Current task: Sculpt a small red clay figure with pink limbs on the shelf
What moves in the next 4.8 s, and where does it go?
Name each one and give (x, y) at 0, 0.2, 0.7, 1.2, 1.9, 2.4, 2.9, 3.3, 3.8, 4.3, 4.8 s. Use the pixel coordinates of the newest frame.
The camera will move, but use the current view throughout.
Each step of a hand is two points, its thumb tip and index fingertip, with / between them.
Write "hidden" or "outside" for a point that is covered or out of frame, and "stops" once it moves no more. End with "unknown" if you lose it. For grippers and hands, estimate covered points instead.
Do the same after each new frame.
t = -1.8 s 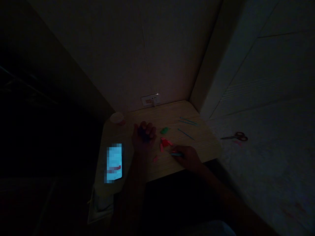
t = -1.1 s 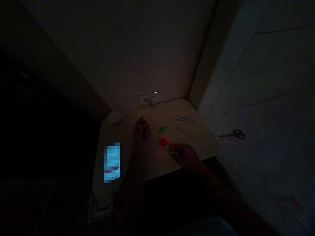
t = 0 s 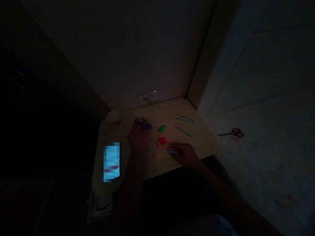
left hand: (139, 120)/(138, 123) (146, 120)/(141, 119) (149, 126)/(140, 117) (136, 119)/(141, 128) (131, 119)/(138, 130) (146, 120)/(146, 117) (145, 120)/(144, 124) (152, 126)/(141, 113) (145, 119)/(148, 124) (136, 118)/(148, 130) (153, 122)/(149, 117)

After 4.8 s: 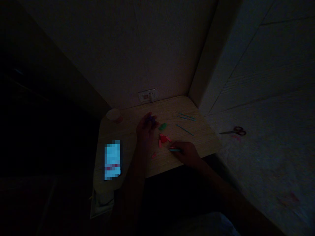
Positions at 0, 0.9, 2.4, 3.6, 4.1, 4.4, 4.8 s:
purple clay lump: (151, 121) (147, 121) hidden (162, 119) stops
green clay lump: (163, 127) (163, 127) (163, 127) (162, 116) (158, 118) (157, 122) (155, 119)
left hand: (153, 120)/(149, 114) (156, 126)/(147, 119) (143, 114)/(148, 128) (162, 113)/(161, 117) (162, 121)/(158, 111) (156, 116)/(156, 119) (160, 118)/(157, 115)

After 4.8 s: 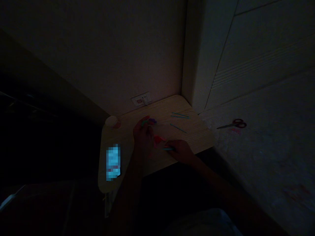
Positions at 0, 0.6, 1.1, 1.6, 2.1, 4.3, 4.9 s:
green clay lump: (144, 123) (140, 128) (140, 128) (141, 129) (141, 130) (142, 174) (142, 169)
wide blue sculpting knife: (169, 149) (168, 149) (168, 149) (167, 147) (166, 150) (162, 142) (162, 142)
left hand: (149, 121)/(148, 118) (138, 119)/(139, 131) (146, 126)/(142, 127) (133, 119)/(134, 133) (147, 130)/(140, 127) (140, 159)/(148, 142) (140, 153)/(147, 135)
right hand: (167, 150)/(165, 150) (167, 150)/(165, 150) (167, 150)/(165, 150) (166, 150)/(163, 149) (163, 152)/(159, 148) (138, 158)/(142, 129) (141, 164)/(142, 133)

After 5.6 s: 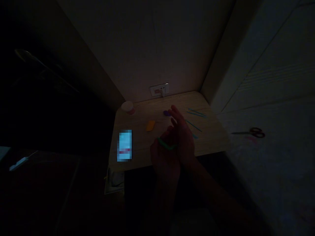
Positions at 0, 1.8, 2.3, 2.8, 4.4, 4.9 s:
green clay lump: (167, 145) hidden hidden (166, 137) hidden (181, 143)
left hand: (154, 137)/(163, 132) (165, 163)/(170, 127) unknown
right hand: (186, 123)/(173, 110) (175, 155)/(175, 117) unknown

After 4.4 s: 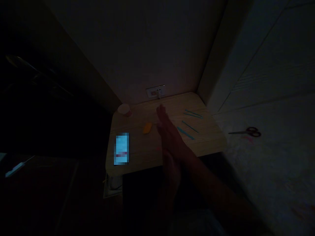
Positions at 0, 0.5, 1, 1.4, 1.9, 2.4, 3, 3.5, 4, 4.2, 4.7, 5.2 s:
green clay lump: hidden (175, 147) (172, 149) (170, 150) (166, 149) (157, 149) (165, 147) (174, 128) (171, 119) stops
left hand: (161, 148)/(172, 130) (174, 151)/(178, 138) (174, 144)/(177, 140) (172, 148)/(171, 146) (169, 151)/(173, 144) (161, 148)/(155, 151) (167, 149)/(161, 141) (152, 146)/(154, 142) (151, 144)/(154, 143) (150, 141)/(151, 146) (150, 139)/(152, 138) (160, 149)/(159, 142)
right hand: (158, 129)/(154, 109) (185, 117)/(169, 106) unknown

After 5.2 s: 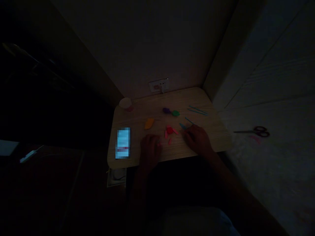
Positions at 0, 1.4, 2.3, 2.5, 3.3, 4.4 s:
small pink clay strip: (170, 141) (181, 133) (177, 144) (176, 144) (174, 146) (170, 145)
left hand: (161, 144)/(160, 138) (158, 144)/(159, 141) (176, 147)/(177, 140) (175, 148)/(177, 145) (173, 146)/(174, 147) (171, 145)/(171, 145)
right hand: (185, 133)/(184, 135) (180, 135)/(176, 129) (174, 145)/(171, 133) (173, 148)/(170, 139) (171, 148)/(173, 147) (172, 145)/(173, 145)

